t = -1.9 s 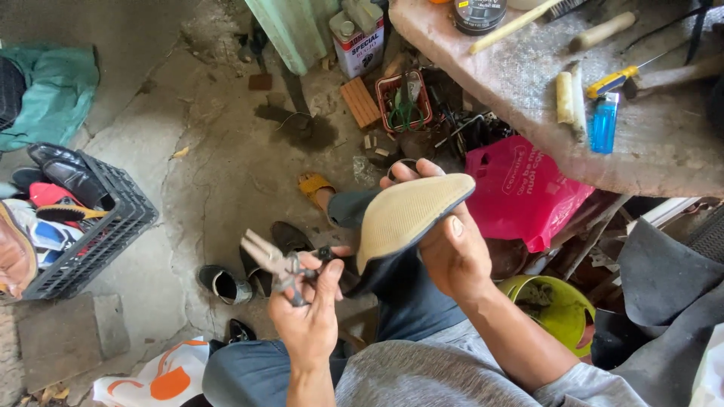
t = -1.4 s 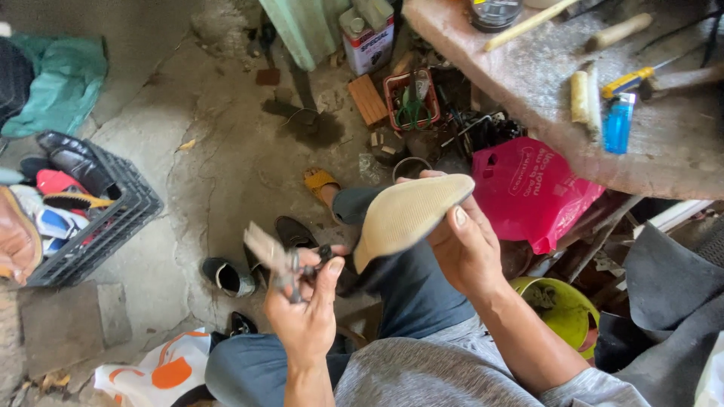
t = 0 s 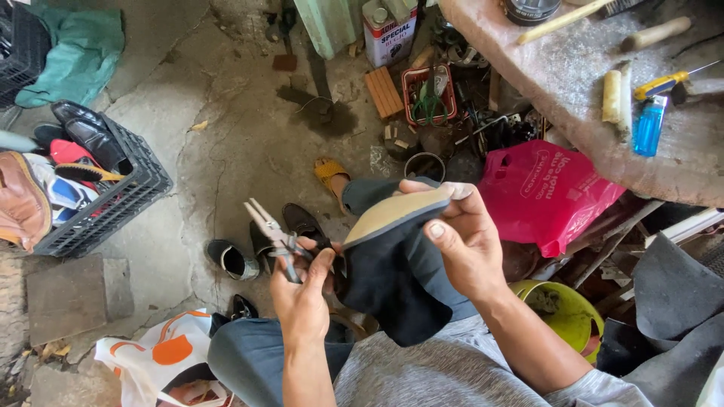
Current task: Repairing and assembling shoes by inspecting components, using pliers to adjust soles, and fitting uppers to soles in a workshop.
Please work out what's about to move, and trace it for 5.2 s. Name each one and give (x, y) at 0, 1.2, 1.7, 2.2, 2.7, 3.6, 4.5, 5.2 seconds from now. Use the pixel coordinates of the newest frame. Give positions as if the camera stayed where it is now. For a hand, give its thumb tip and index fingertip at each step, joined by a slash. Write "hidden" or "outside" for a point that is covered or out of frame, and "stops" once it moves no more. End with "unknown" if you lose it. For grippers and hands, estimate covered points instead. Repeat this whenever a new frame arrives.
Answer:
black suede ankle boot: (390, 266) (317, 227) (299, 233) (298, 239) (283, 245) (360, 246) (355, 257) (314, 178)
long-nose metal pliers: (278, 240) (247, 267) (212, 276) (198, 283) (186, 305) (280, 252) (253, 274) (269, 298)
left hand: (326, 251)/(311, 246) (293, 271)/(279, 289) (279, 287)/(252, 302) (268, 296)/(231, 272) (254, 318)/(201, 281) (327, 275)/(303, 270) (266, 277)/(278, 288) (263, 310)/(262, 314)
right hand: (431, 229)/(437, 195) (416, 220)/(404, 202) (393, 247)/(386, 224) (374, 288)/(361, 262) (371, 283)/(367, 271) (349, 271)/(349, 269) (368, 318)/(376, 281) (304, 213)/(327, 198)

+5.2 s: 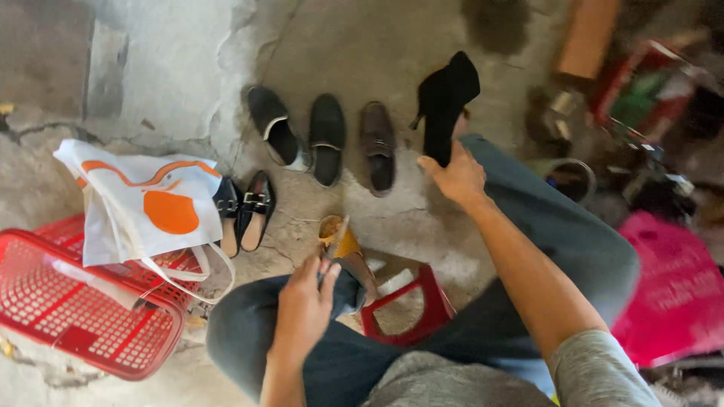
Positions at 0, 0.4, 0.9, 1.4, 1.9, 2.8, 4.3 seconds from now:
black suede ankle boot: (445, 104) (366, 107) (367, 125) stops
long-nose metal pliers: (335, 243) (326, 251) (267, 256) (296, 249) (296, 249) (296, 249) hidden
white and orange tote bag: (145, 203) (145, 203) (145, 203) (145, 203) (139, 211) (137, 199) (148, 235)
left hand: (335, 270)/(326, 267) (325, 265)/(314, 246) (265, 253)/(267, 253) (263, 271)/(259, 265) (188, 218)/(171, 214) (187, 238)/(184, 237) outside/(307, 400)
right hand: (421, 157)/(449, 147) (344, 149)/(365, 135) (412, 200)/(433, 189) (571, 229)/(601, 210) (574, 213)/(602, 203) (595, 204)/(613, 204) outside

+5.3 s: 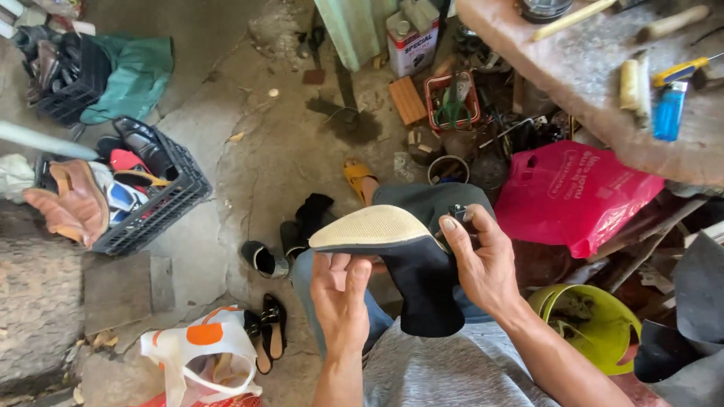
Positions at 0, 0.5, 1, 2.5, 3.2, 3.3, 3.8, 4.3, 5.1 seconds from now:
black suede ankle boot: (402, 254) (394, 288) (397, 289) (402, 288) (403, 284) (403, 284) (374, 262) (376, 278) (402, 299)
left hand: (365, 263)/(341, 221) (387, 269)/(383, 274) (384, 264)/(369, 295) (357, 268)/(360, 269) (358, 268)/(361, 261) (358, 270)/(362, 263) (394, 275)/(382, 268) (399, 287)/(398, 288) (420, 313)/(406, 319)
right hand: (448, 220)/(455, 235) (430, 239)/(436, 261) (426, 252)/(410, 245) (420, 272)/(400, 261) (419, 268)/(400, 265) (420, 268)/(403, 264) (422, 265)/(415, 243) (427, 255)/(409, 257) (441, 275)/(414, 244)

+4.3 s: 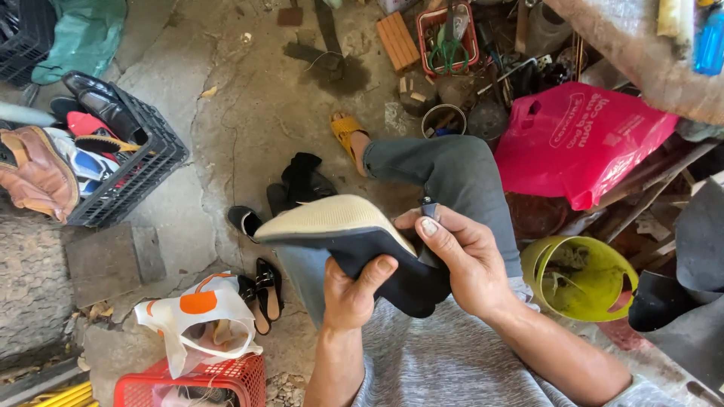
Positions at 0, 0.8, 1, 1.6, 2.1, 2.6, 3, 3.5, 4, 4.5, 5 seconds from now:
black suede ankle boot: (368, 246) (397, 267) (402, 273) (409, 286) (418, 298) (424, 299) (431, 304) (425, 284) (424, 312) (423, 313) (437, 295)
left hand: (394, 255)/(392, 255) (417, 281)/(401, 287) (422, 288)/(400, 296) (418, 265)/(414, 261) (426, 273)/(420, 262) (436, 273)/(420, 279) (442, 278)/(431, 272) (436, 281)/(417, 273) (421, 273)/(420, 266) (424, 273)/(420, 271) (442, 295)/(418, 300)
right hand: (424, 219)/(404, 222) (441, 244)/(409, 208) (434, 242)/(396, 221) (435, 248)/(394, 230) (441, 239)/(399, 242) (429, 244)/(399, 242) (434, 238)/(401, 247) (426, 252)/(399, 232) (428, 251)/(401, 248) (428, 253)/(405, 247) (443, 218)/(416, 252)

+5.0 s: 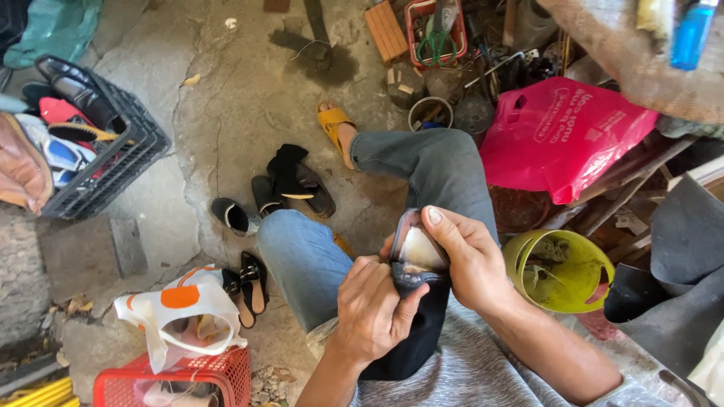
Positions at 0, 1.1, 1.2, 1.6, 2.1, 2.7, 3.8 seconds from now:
black suede ankle boot: (419, 288) (389, 296) (384, 291) (365, 246) (369, 265) (405, 223) (331, 245)
left hand: (423, 288)/(400, 293) (370, 259)/(374, 251) (358, 242)/(361, 245) (344, 223)/(342, 216) (264, 211)/(292, 223) (324, 224)/(344, 227) (278, 242)/(285, 205)
right hand: (425, 211)/(399, 245) (390, 233)/(370, 202) (384, 221)/(374, 209) (356, 246)/(364, 196) (380, 271)/(378, 234) (419, 215)/(404, 184) (375, 298)/(384, 263)

